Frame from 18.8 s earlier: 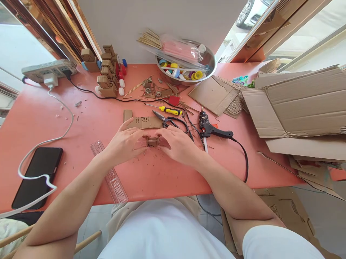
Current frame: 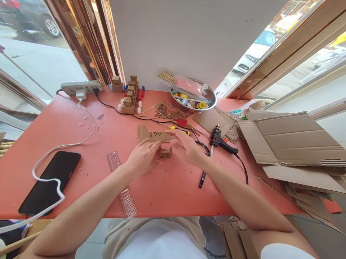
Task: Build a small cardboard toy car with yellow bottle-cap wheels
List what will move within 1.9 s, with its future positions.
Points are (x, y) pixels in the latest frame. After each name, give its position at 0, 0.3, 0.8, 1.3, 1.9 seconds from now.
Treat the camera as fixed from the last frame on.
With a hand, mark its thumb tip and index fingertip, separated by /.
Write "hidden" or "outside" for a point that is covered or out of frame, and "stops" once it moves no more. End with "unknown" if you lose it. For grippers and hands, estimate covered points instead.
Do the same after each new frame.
thin wooden skewer: hidden hidden hidden (150, 92) (161, 121)
right hand: (166, 141)/(159, 133) (157, 112)/(153, 114) (151, 108)/(148, 112) (154, 96)/(148, 96) (154, 108)/(148, 109)

